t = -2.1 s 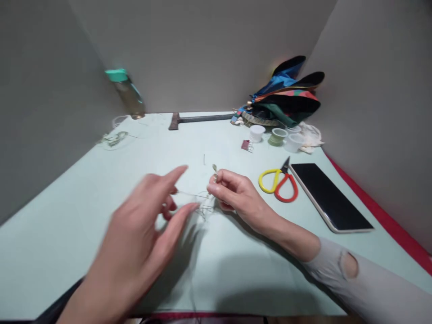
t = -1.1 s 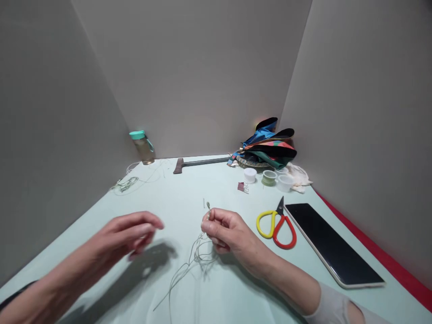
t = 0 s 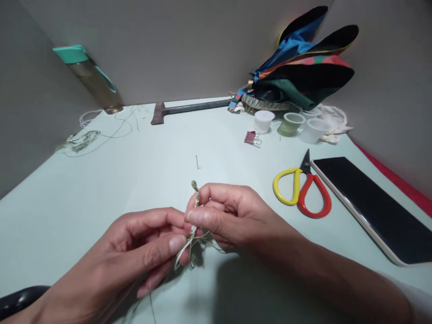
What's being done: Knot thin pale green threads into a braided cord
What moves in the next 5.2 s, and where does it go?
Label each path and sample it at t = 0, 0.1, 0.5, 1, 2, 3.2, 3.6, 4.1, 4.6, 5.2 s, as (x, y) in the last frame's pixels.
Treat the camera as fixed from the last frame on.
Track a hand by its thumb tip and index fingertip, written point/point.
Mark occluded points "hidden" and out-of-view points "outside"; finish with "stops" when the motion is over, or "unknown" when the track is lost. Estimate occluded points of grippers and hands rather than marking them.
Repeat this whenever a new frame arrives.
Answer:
green and white braided cord with loose threads: (194, 225) (194, 226) (183, 217) (180, 216) (179, 219) (195, 226) (198, 222) (202, 225) (209, 225) (198, 222)
left hand: (194, 219)/(200, 230) (197, 213)/(203, 223) (198, 207)/(202, 218) (186, 226)/(183, 236) (184, 227)/(181, 245) unknown
right hand: (176, 221)/(198, 228) (177, 223)/(198, 229) (178, 237)/(196, 227) (193, 222)/(208, 237) (182, 226)/(191, 225) (185, 233)/(200, 223) (180, 243)/(199, 228) (192, 246)/(200, 235) (193, 255)/(202, 236) (186, 226)/(197, 223)

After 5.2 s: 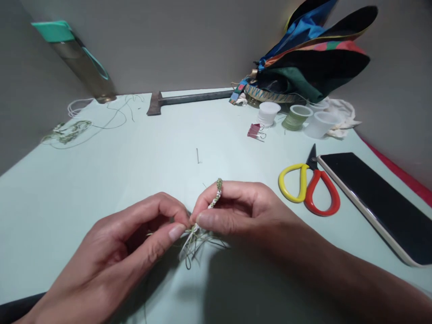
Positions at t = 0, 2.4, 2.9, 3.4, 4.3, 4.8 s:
green and white braided cord with loose threads: (199, 221) (198, 233) (198, 235) (189, 224) (190, 219) (184, 219)
right hand: (186, 227)/(199, 223) (186, 230)/(201, 236) (181, 234)/(206, 241) (185, 246)/(197, 238) (194, 242)/(203, 247) (194, 236)/(210, 250)

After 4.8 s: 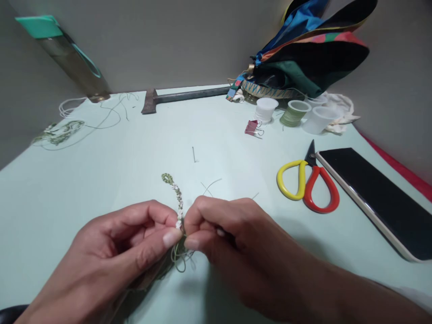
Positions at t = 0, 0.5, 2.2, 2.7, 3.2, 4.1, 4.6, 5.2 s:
green and white braided cord with loose threads: (180, 221) (177, 216) (184, 221) (182, 217) (197, 220) (197, 212) (195, 220) (195, 219)
left hand: (180, 239)/(173, 238) (176, 217)/(176, 222) unknown
right hand: (190, 239)/(206, 253) (181, 252)/(190, 254) (187, 241)/(201, 254) (199, 227)/(203, 244) (173, 238)/(200, 240) (179, 226)/(207, 231) (179, 221)/(204, 229) (188, 215)/(210, 226)

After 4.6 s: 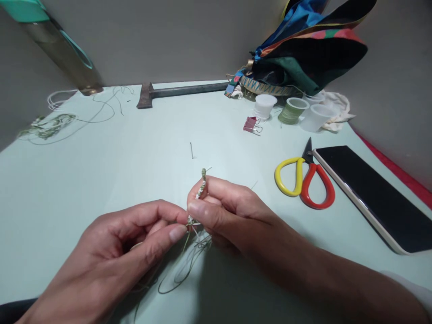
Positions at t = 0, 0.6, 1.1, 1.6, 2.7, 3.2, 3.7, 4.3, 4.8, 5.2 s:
green and white braided cord with loose threads: (193, 216) (193, 215) (182, 211) (181, 211) (181, 214) (180, 209) (189, 215) (192, 221) stops
right hand: (177, 218)/(202, 226) (186, 212)/(209, 223) (183, 215)/(187, 216) (191, 234)/(195, 243) (189, 224)/(198, 239) (188, 221)/(202, 240) (165, 229)/(197, 231) (178, 222)/(204, 221) (191, 218)/(205, 221) (191, 213)/(199, 224)

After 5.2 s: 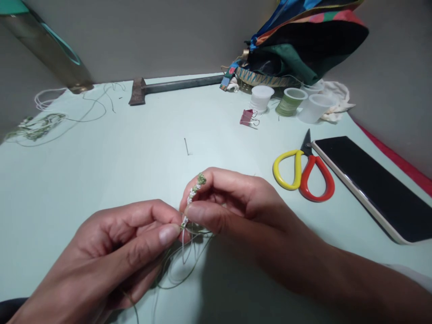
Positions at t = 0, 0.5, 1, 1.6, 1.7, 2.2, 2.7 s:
green and white braided cord with loose threads: (185, 219) (185, 218) (188, 216) (185, 218) (185, 218) (179, 213) (162, 215)
left hand: (167, 210)/(186, 217) (175, 219)/(180, 221) (180, 229)/(176, 251) (178, 221)/(179, 219) (174, 223)/(171, 217) (172, 243)/(170, 224) (174, 215)/(171, 218)
right hand: (184, 212)/(192, 223) (183, 214)/(197, 222) (183, 229)/(192, 224) (175, 223)/(194, 217) (181, 214)/(202, 220) (172, 222)/(194, 233) (169, 246)/(178, 240)

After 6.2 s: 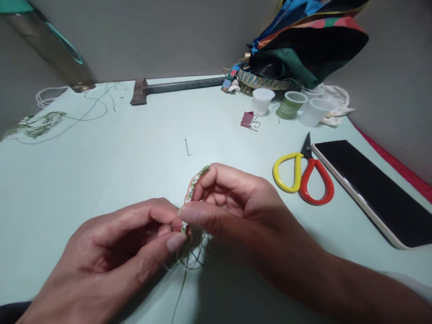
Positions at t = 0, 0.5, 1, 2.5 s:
green and white braided cord with loose threads: (187, 205) (186, 207) (184, 216) (174, 204)
right hand: (185, 209)/(204, 215) (179, 220)/(196, 215) (181, 216)/(195, 216) (188, 217)/(190, 234)

